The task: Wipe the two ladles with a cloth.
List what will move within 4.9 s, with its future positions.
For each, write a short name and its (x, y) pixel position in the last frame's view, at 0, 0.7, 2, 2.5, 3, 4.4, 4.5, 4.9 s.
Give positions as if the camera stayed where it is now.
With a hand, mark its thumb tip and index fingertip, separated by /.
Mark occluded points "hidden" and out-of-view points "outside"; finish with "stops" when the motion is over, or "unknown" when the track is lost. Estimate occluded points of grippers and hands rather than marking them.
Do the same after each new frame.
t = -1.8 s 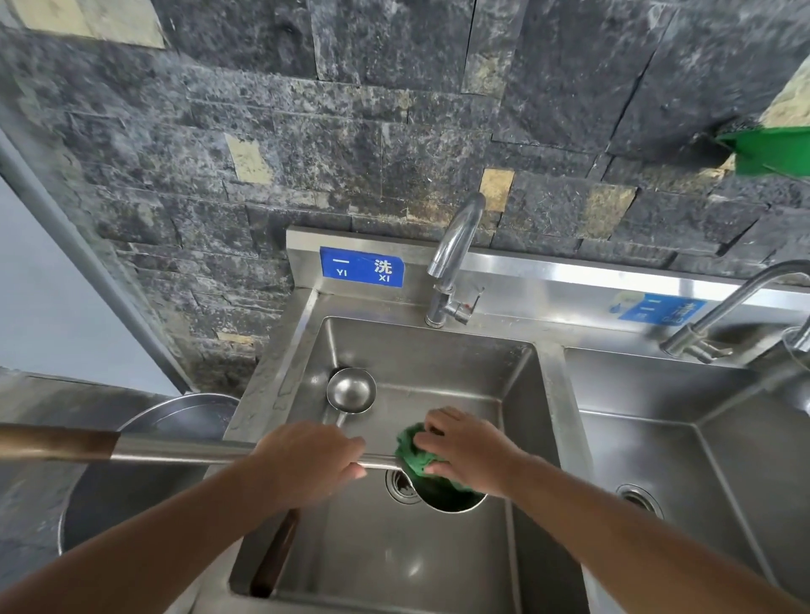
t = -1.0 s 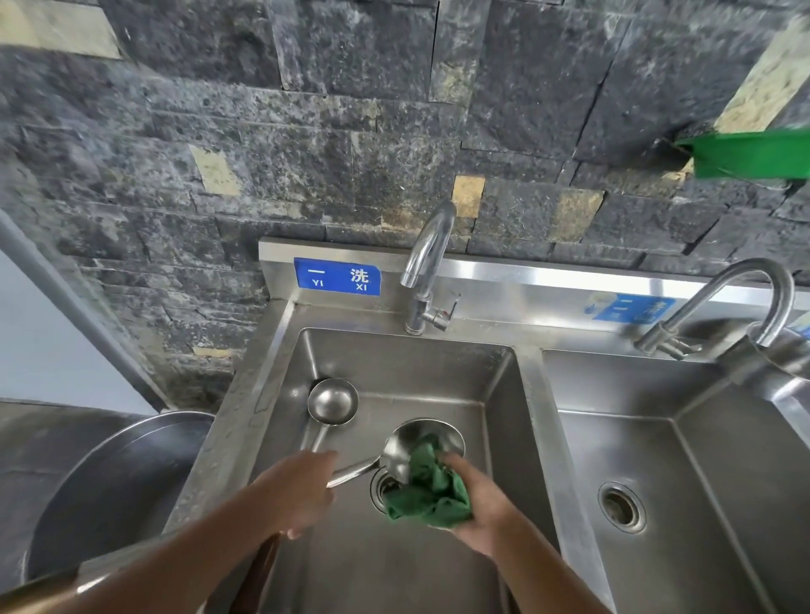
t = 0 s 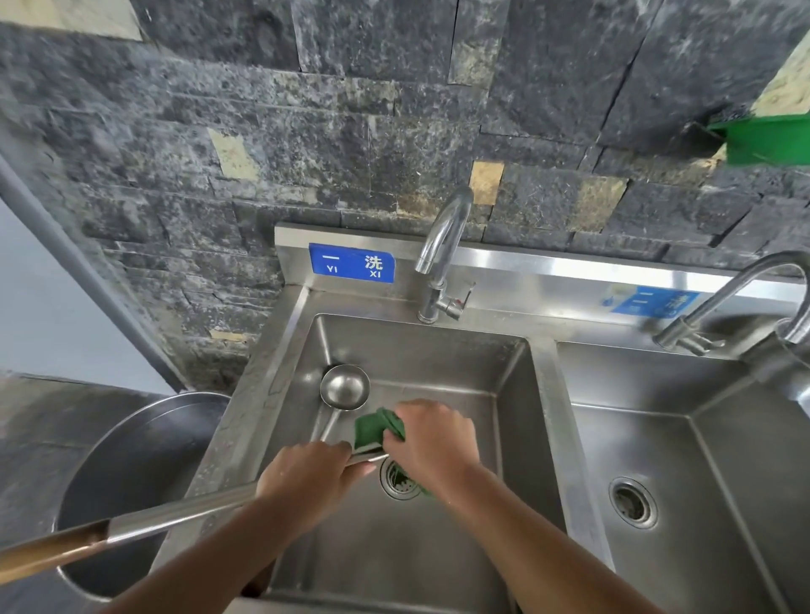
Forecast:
steel ladle with light wooden handle: (234, 498) (236, 507) (378, 482) (377, 464) (380, 457) (398, 480) stops
green cloth: (380, 432) (387, 433) (404, 465) (387, 469) (395, 464) (439, 458) (452, 457) (466, 431)
left hand: (375, 461)/(340, 459) (377, 476)/(346, 469) (378, 475)/(373, 507) (375, 480)/(374, 500) (378, 468)/(383, 491) (428, 445)/(444, 456) (436, 442)/(451, 454) (448, 421)/(455, 433)
right hand: (389, 430)/(405, 432) (390, 430)/(401, 424) (398, 428)/(398, 437) (376, 434)/(379, 453) (381, 451)/(384, 457) (448, 424)/(453, 448) (461, 415)/(471, 441) (483, 395)/(480, 414)

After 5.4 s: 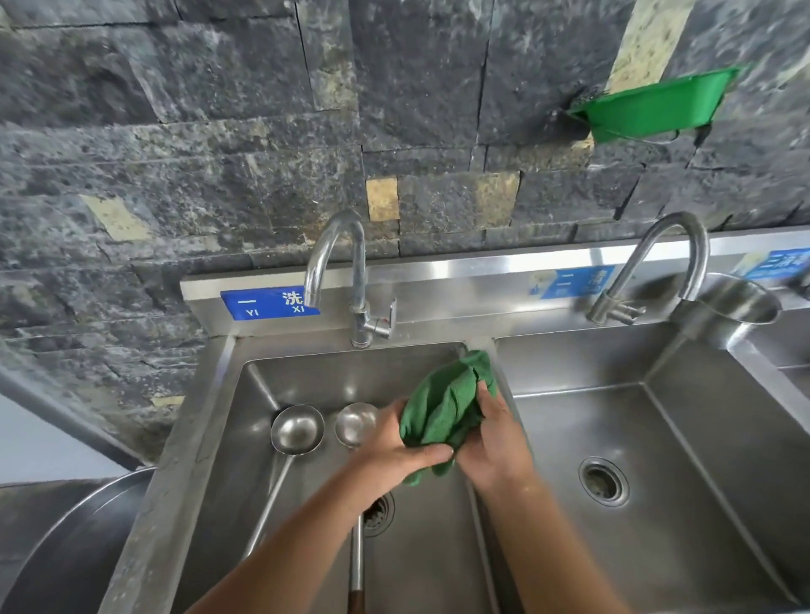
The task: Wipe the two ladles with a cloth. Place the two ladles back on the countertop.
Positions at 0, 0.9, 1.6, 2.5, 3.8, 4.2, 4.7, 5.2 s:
steel ladle with dark wooden handle: (263, 516) (263, 516) (263, 516) (263, 516) (204, 606) outside hidden hidden
green cloth: (445, 408) (529, 480) (519, 486) stops
left hand: (453, 459)/(437, 414) (493, 446)/(493, 459) (469, 448)/(465, 452) (260, 456)/(261, 451) (212, 599)/(224, 584) outside unknown
right hand: (474, 386)/(453, 375) (570, 473)/(574, 451) (576, 469)/(564, 450) (295, 461)/(310, 439) (219, 552)/(213, 550) outside unknown

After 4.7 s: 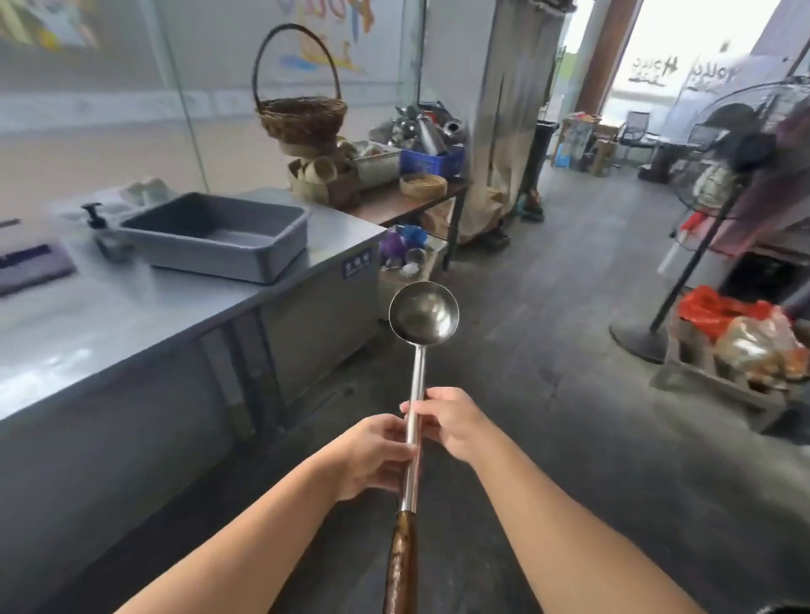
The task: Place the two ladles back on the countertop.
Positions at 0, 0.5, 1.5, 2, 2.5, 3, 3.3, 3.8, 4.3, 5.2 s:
steel ladle with dark wooden handle: (413, 437) (160, 375) (9, 336) (0, 339) (4, 341) stops
left hand: (414, 454)/(417, 443) (166, 387)/(167, 382) (20, 346)/(18, 348) (16, 356)/(9, 352) (17, 353)/outside (142, 337)/(144, 335) (288, 376)/(295, 367) (514, 538)/(540, 550) outside outside
right hand: (408, 413)/(405, 410) (150, 365)/(150, 364) (11, 338)/(9, 337) outside/(6, 336) (21, 340)/(21, 338) (179, 329)/(182, 331) (316, 377)/(332, 375) outside outside outside

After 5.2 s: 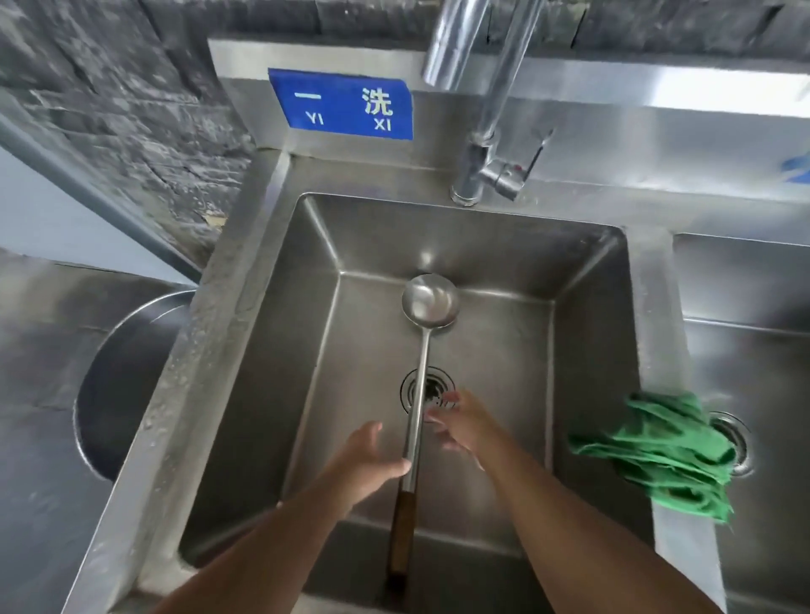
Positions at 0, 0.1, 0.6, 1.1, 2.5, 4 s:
steel ladle with light wooden handle: (416, 415) (416, 415) (410, 427) (270, 591) hidden hidden
left hand: (415, 465)/(380, 423) (423, 453)/(383, 424) (410, 466)/(412, 463) outside unknown
right hand: (422, 412)/(440, 401) (419, 403)/(436, 391) (408, 410)/(403, 400) (255, 546)/(252, 533) unknown

